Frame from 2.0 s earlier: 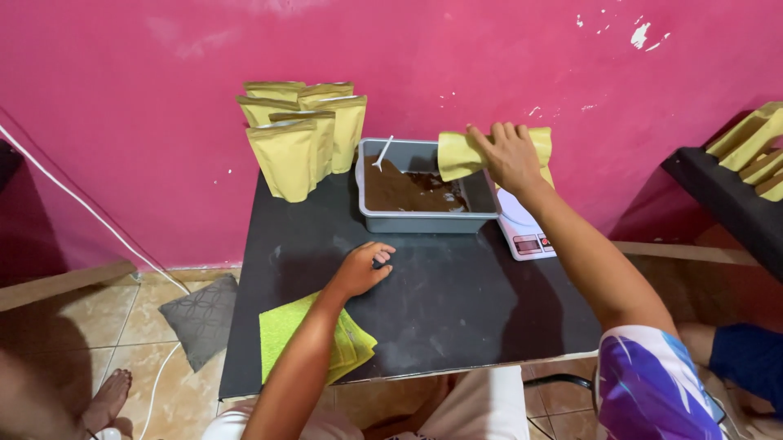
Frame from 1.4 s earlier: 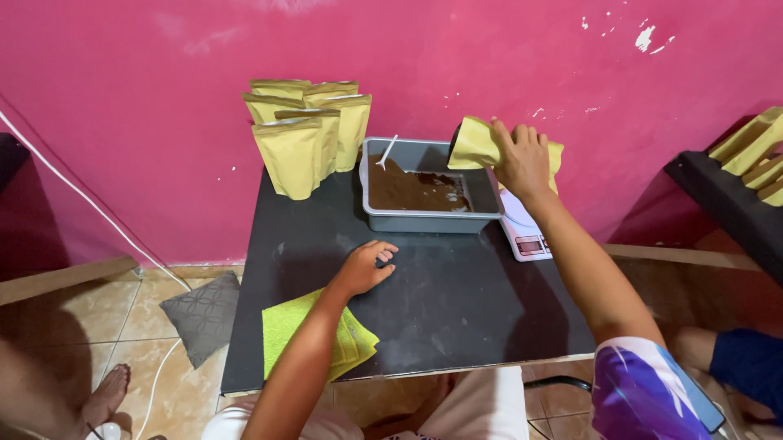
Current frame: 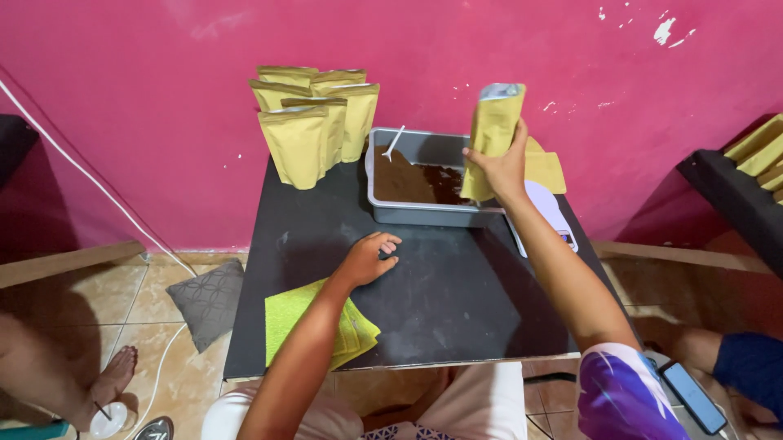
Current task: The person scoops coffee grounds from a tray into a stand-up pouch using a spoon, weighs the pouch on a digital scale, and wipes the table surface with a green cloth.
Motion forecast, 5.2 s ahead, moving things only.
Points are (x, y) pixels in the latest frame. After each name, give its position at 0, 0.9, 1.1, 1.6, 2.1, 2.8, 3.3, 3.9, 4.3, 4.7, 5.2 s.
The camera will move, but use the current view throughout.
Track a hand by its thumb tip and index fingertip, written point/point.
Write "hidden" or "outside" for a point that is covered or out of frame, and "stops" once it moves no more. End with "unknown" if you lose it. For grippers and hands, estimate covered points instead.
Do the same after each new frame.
open yellow stand-up pouch: (493, 141) (428, 240) (424, 237) (448, 229) (407, 242) (557, 181) (563, 177) (560, 174) (560, 174) (555, 170) (496, 174)
left hand: (394, 262)/(399, 243) (409, 277)/(408, 242) (395, 266)/(395, 247) (390, 270)/(388, 254) (386, 262)/(387, 243) (383, 251)/(384, 236) stops
right hand: (462, 157)/(513, 116) (419, 271)/(429, 223) (426, 278)/(424, 254) (420, 282)/(419, 250) (422, 274)/(426, 253) (512, 225)/(523, 207) (557, 200)/(582, 185) (591, 213)/(577, 231) (593, 206)/(616, 186) (530, 203)/(550, 187) (533, 198)/(529, 170)

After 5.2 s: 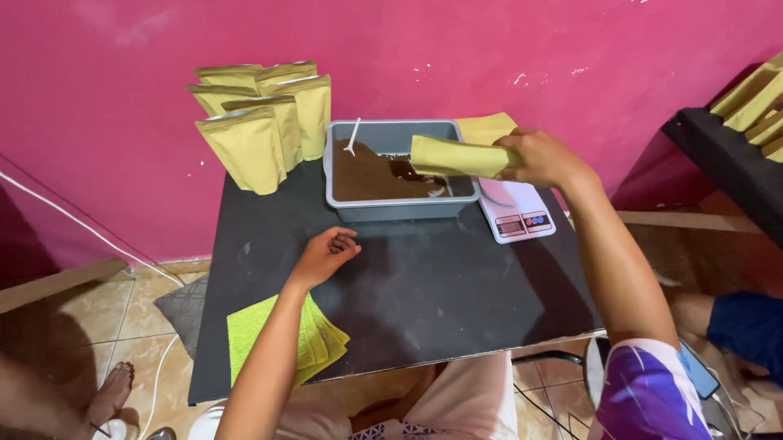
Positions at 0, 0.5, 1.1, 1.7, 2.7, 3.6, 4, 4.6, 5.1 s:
open yellow stand-up pouch: (465, 158) (463, 160) (465, 140) (453, 166) (396, 229) (436, 194) (399, 231) (440, 217) (538, 156)
left hand: (358, 252)/(356, 237) (361, 253)/(357, 238) (360, 253)/(356, 238) (360, 254)/(356, 239) (362, 260)/(362, 246) (361, 260)/(362, 241) (367, 266)/(366, 249) (361, 262)/(364, 244) (359, 264)/(363, 246)
right hand: (503, 180)/(498, 150) (501, 179)/(494, 150) (472, 185)/(487, 163) (486, 188)/(489, 161) (385, 270)/(397, 236) (395, 259)/(404, 223) (395, 275)/(398, 249) (423, 249)/(430, 223) (508, 197)/(525, 184)

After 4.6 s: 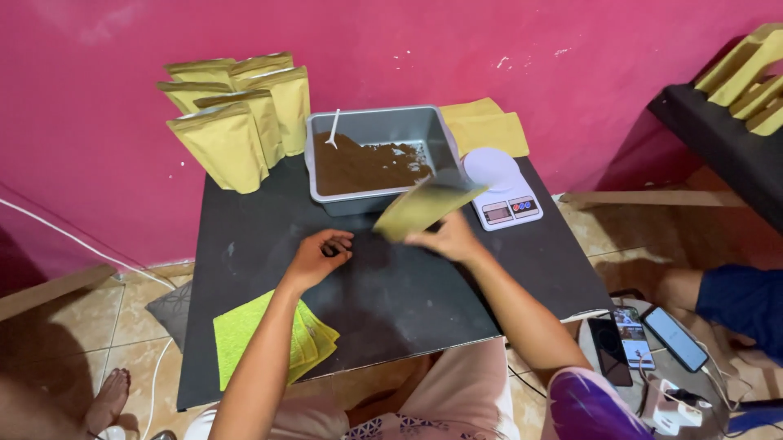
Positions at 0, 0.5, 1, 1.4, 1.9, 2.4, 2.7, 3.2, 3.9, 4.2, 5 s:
open yellow stand-up pouch: (425, 208) (524, 140) (510, 132) (510, 132) (513, 132) (438, 189) (284, 234) (258, 198) stops
white plastic spoon: (333, 130) (333, 130) (333, 130) (333, 130) (333, 130) (333, 130) (333, 130) (326, 132) (334, 170) (327, 201) (335, 188)
gray plastic tray of coffee grounds: (384, 158) (384, 158) (384, 158) (384, 158) (384, 158) (384, 158) (384, 158) (384, 158) (375, 167) (370, 189) (375, 200)
left hand: (349, 257)/(350, 238) (346, 259)/(349, 240) (346, 260)/(348, 240) (347, 258)/(349, 240) (320, 220)/(320, 217) (287, 199)/(286, 184) (279, 253)/(285, 201) (309, 211)/(239, 175) (299, 213)/(239, 178) (298, 218)/(241, 180) (294, 219)/(243, 185)
right hand: (409, 241)/(415, 214) (496, 183)/(512, 169) (566, 156)/(575, 147) (560, 156)/(567, 149) (510, 164)/(519, 157) (457, 192)/(451, 191) (313, 231)/(309, 233) (321, 145)/(328, 125) (336, 171)/(335, 171) (332, 198)/(332, 199) (345, 184)/(342, 186)

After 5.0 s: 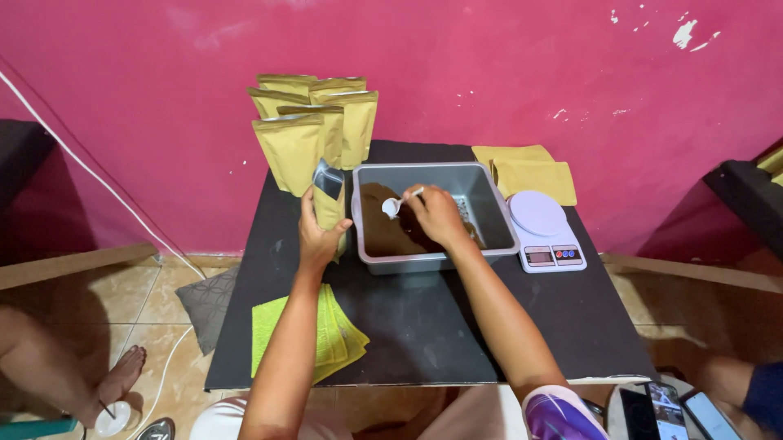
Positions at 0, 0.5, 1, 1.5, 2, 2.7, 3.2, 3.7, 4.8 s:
open yellow stand-up pouch: (329, 203) (328, 206) (331, 206) (339, 211) (342, 214) (344, 225) (344, 224) (311, 206) (311, 206)
white plastic spoon: (400, 202) (403, 211) (406, 210) (399, 214) (408, 218) (428, 186) (402, 194) (389, 226) (386, 212)
left hand: (358, 224)/(318, 187) (357, 219)/(316, 188) (366, 226)/(311, 188) (363, 228)/(326, 192) (369, 233)/(328, 191) (378, 237)/(348, 191) (378, 236)/(346, 190) (343, 206)/(288, 184) (346, 207)/(290, 184)
right hand: (409, 200)/(404, 202) (401, 210)/(401, 213) (405, 204)/(406, 207) (403, 211)/(399, 209) (406, 213)/(404, 214) (440, 176)/(435, 176) (416, 191)/(410, 189) (390, 228)/(389, 226) (384, 219)/(384, 219)

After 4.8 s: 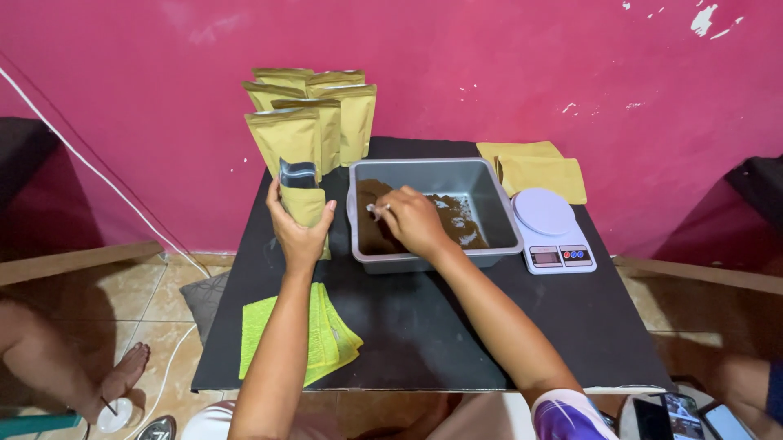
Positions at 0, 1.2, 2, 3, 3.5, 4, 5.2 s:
white plastic spoon: (379, 208) (386, 182) (373, 193) (374, 180) (377, 196) (380, 205) (401, 194)
right hand: (379, 215)/(380, 215) (389, 179)/(386, 179) (374, 191)/(370, 190) (373, 183)/(372, 179) (377, 197)/(375, 192) (380, 203)/(376, 200) (396, 179)/(394, 181)

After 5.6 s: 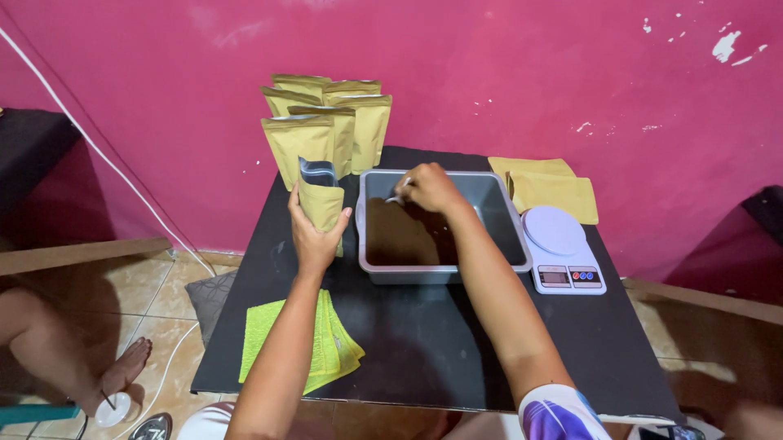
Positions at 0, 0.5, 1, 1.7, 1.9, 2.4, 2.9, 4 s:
white plastic spoon: (400, 193) (416, 228) (401, 202) (385, 223) (384, 206) (387, 192) (402, 192) (378, 205)
right hand: (403, 190)/(398, 191) (417, 204)/(415, 211) (403, 193)/(400, 197) (389, 212)/(384, 210) (385, 197)/(383, 196) (390, 188)/(385, 185) (399, 183)/(399, 184) (379, 205)/(375, 199)

